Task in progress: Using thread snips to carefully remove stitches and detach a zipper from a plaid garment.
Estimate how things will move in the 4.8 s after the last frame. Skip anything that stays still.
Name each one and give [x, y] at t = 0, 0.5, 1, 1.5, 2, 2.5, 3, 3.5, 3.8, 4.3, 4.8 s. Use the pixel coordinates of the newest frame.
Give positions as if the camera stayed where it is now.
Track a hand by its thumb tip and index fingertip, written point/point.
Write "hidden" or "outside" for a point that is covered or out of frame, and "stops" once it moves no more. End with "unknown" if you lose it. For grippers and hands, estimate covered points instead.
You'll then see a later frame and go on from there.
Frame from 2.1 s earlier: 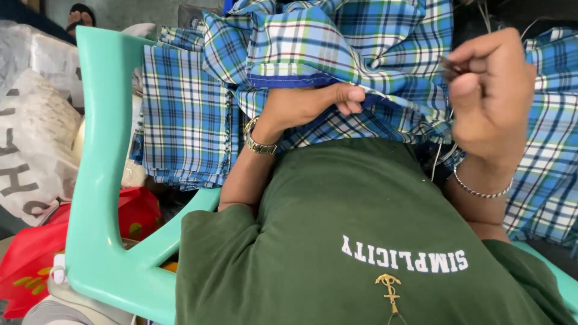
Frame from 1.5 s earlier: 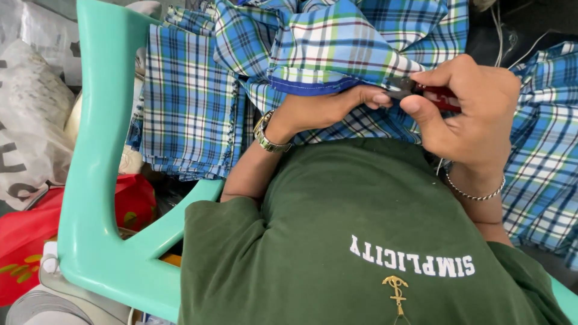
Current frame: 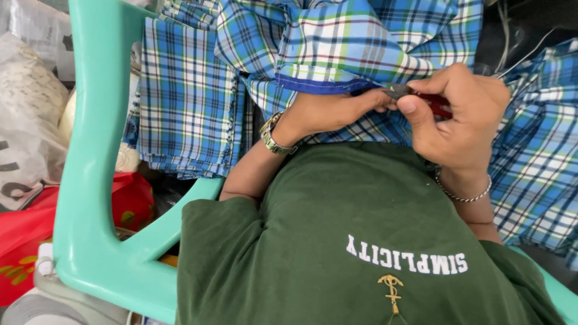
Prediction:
left hand: [377, 111]/[403, 95] [390, 97]/[396, 100] [394, 95]/[389, 104] [379, 98]/[370, 106] [386, 100]/[393, 86] [374, 105]/[402, 90] [376, 108]/[398, 97] [381, 114]/[400, 99] [391, 106]/[403, 88] [390, 100]/[396, 113] [387, 104]/[394, 115]
right hand: [408, 109]/[416, 92] [402, 105]/[412, 93] [406, 106]/[414, 97] [395, 103]/[409, 92] [397, 109]/[419, 73] [400, 109]/[427, 74] [404, 111]/[427, 78] [406, 104]/[428, 81] [409, 103]/[431, 84] [404, 108]/[424, 81] [403, 111]/[424, 79]

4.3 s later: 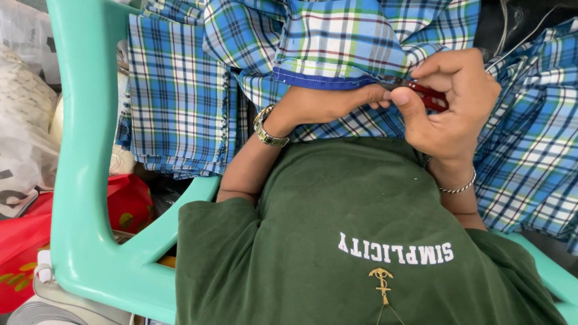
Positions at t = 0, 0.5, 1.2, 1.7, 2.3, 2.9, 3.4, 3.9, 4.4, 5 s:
red-handled thread snips: [415, 90] [413, 91] [413, 91] [406, 95] [415, 102] [424, 99] [414, 99] [412, 95] stops
left hand: [383, 92]/[390, 105] [380, 96]/[389, 107] [387, 96]/[393, 106] [350, 74]/[388, 79] [348, 77]/[386, 91] [348, 72]/[395, 96] [353, 74]/[391, 85] [360, 91]/[391, 95] [355, 88]/[384, 95] [355, 87]/[388, 98]
right hand: [397, 102]/[417, 71] [396, 104]/[417, 69] [396, 101]/[419, 72] [388, 109]/[414, 70] [393, 120]/[421, 77] [401, 116]/[432, 67] [394, 115]/[423, 70] [389, 108]/[421, 69] stops

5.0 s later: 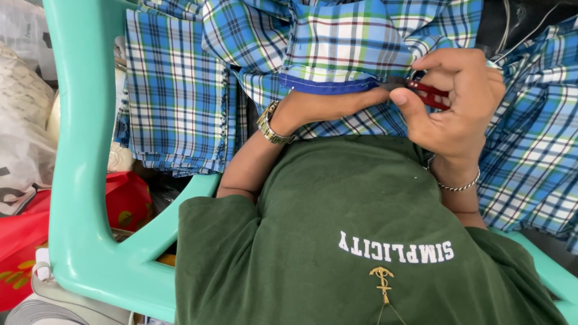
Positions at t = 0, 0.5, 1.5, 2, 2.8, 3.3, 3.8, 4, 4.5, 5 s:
blue plaid garment with zipper: [348, 51] [348, 53] [348, 53] [338, 52] [348, 54] [350, 49] [352, 48] [363, 46] [357, 41] [367, 44]
red-handled thread snips: [415, 89] [415, 89] [425, 77] [482, 92] [483, 111] [514, 108] [503, 97] [505, 98] [461, 111] [442, 92]
left hand: [355, 83]/[389, 95] [356, 81]/[394, 94] [358, 75]/[401, 92] [373, 99]/[386, 72] [313, 48]/[310, 75] [256, 13]/[263, 13] unknown
right hand: [394, 103]/[420, 64] [396, 99]/[419, 67] [429, 85]/[436, 59] [423, 108]/[444, 54] [423, 122]/[468, 102] [483, 92]/[499, 96] [483, 79]/[492, 90] [482, 74]/[500, 89] [428, 92]/[445, 98] [411, 88]/[443, 81]

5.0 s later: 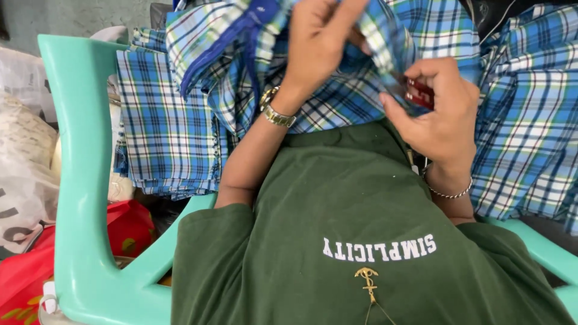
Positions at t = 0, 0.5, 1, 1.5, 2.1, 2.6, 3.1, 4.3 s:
blue plaid garment with zipper: [334, 56] [327, 50] [305, 51] [307, 51] [313, 50] [314, 50] [311, 51] [306, 51]
red-handled thread snips: [412, 91] [448, 95] [411, 116] [451, 105] [479, 86] [446, 88] [445, 82] [450, 76]
left hand: [361, 6]/outside [296, 18]/[319, 23] [390, 47]/[385, 60] [397, 44]/[376, 71] [362, 30]/[352, 50] [356, 26]/[351, 49] [368, 28]/[357, 54] [376, 27]/[372, 52]
right hand: [384, 91]/[411, 80] [432, 74]/[446, 101] [405, 76]/[417, 108] [427, 77]/[430, 73] [474, 108]/[482, 61] [425, 108]/[450, 75] [424, 99]/[458, 71] [429, 92]/[457, 64]

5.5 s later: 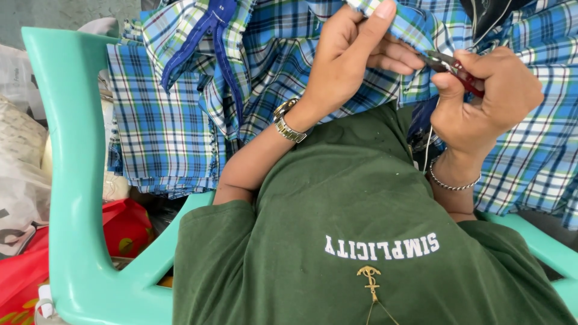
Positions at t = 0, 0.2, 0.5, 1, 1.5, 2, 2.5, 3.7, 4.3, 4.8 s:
left hand: [390, 25]/outside [392, 27]/outside [399, 30]/[415, 53] [398, 33]/[418, 45] [400, 37]/[409, 58] [404, 40]/[405, 74] [410, 38]/[391, 88] [413, 39]/[381, 89] [417, 37]/[417, 81] [418, 42]/[400, 92]

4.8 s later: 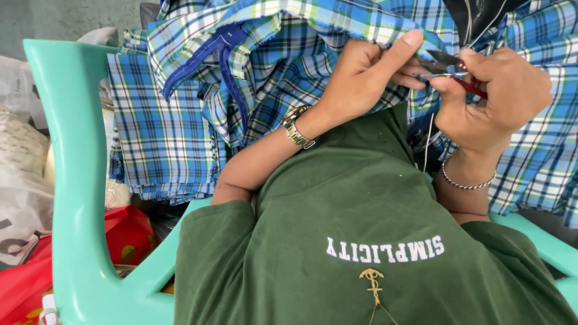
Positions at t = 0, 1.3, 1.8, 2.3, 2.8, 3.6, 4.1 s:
left hand: [417, 48]/[400, 96] [415, 54]/[379, 99] [417, 51]/[381, 99] [416, 51]/[399, 101] [417, 52]/[400, 99] [417, 52]/[417, 94] [410, 50]/[426, 84]
right hand: [432, 86]/[465, 56] [432, 88]/[462, 61] [428, 87]/[462, 64] [430, 85]/[458, 63] [430, 84]/[457, 60] [428, 85]/[454, 63] [427, 86]/[454, 64]

